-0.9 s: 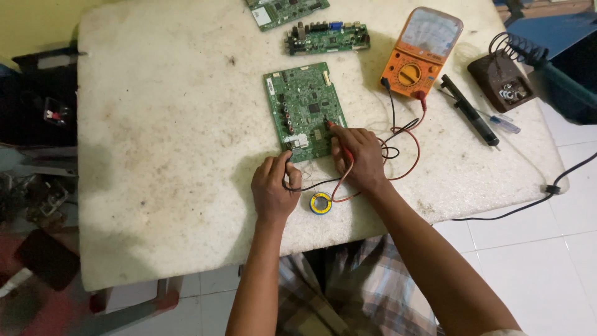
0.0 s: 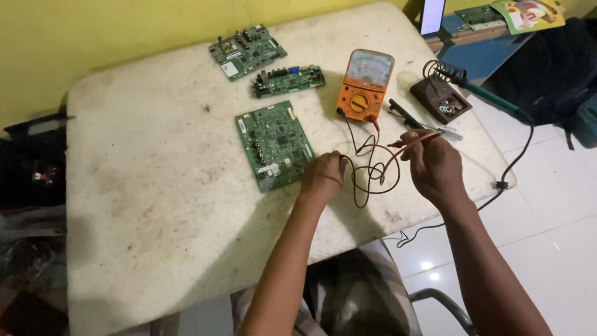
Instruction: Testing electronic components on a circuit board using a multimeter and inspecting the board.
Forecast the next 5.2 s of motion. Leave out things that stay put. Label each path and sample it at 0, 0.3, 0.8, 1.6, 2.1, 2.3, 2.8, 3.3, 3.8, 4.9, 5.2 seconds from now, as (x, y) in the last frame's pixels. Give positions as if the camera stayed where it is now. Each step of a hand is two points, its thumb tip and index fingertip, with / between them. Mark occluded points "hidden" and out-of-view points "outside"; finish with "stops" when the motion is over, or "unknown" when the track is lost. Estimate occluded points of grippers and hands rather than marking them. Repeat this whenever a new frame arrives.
large green circuit board: (275, 145) (275, 145) (275, 145) (275, 145) (278, 152) (272, 159) (267, 160) (263, 157) (264, 153) (262, 169) (260, 172)
narrow green circuit board with blue port: (288, 81) (288, 81) (288, 81) (288, 81) (289, 79) (291, 79) (211, 79) (182, 78) (161, 81) stops
red multimeter probe with lead: (418, 140) (412, 150) (405, 165) stops
left hand: (345, 160)/(340, 166) (350, 166)/(338, 164) (316, 242)/(294, 209) (255, 173)/(242, 159) (268, 93)/(250, 83) (271, 86)/(252, 69) (189, 88)/(173, 80) (182, 70)/(164, 54) (219, 70)/(238, 65) (243, 60)/(206, 49) (221, 57)/(221, 58)
right hand: (412, 132)/(402, 151) (403, 144)/(400, 150) (394, 221)/(398, 216) (296, 183)/(308, 157) (275, 139)/(285, 111) (273, 136)/(283, 110) (266, 137)/(274, 118) (262, 136)/(269, 116) (262, 139)/(268, 113) (255, 159)/(263, 120) (254, 183)/(257, 140)

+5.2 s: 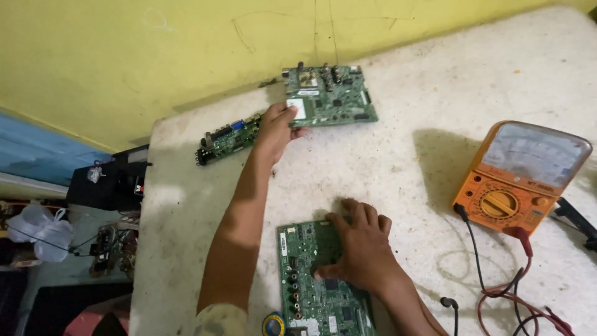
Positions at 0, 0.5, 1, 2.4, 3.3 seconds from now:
large green circuit board: (324, 285) (320, 265) (344, 178) (435, 63) (423, 81)
green circuit board with metal tuner and white label: (328, 95) (265, 113) (326, 96) stops
left hand: (295, 109)/(295, 105) (228, 144)/(232, 139) (286, 111)/(282, 108) (413, 114)/(416, 41) (378, 238)/(374, 189)
right hand: (317, 281)/(327, 220) (353, 214)/(357, 200) (410, 174)/(411, 163) (438, 177)/(425, 164) (377, 186)/(384, 173)

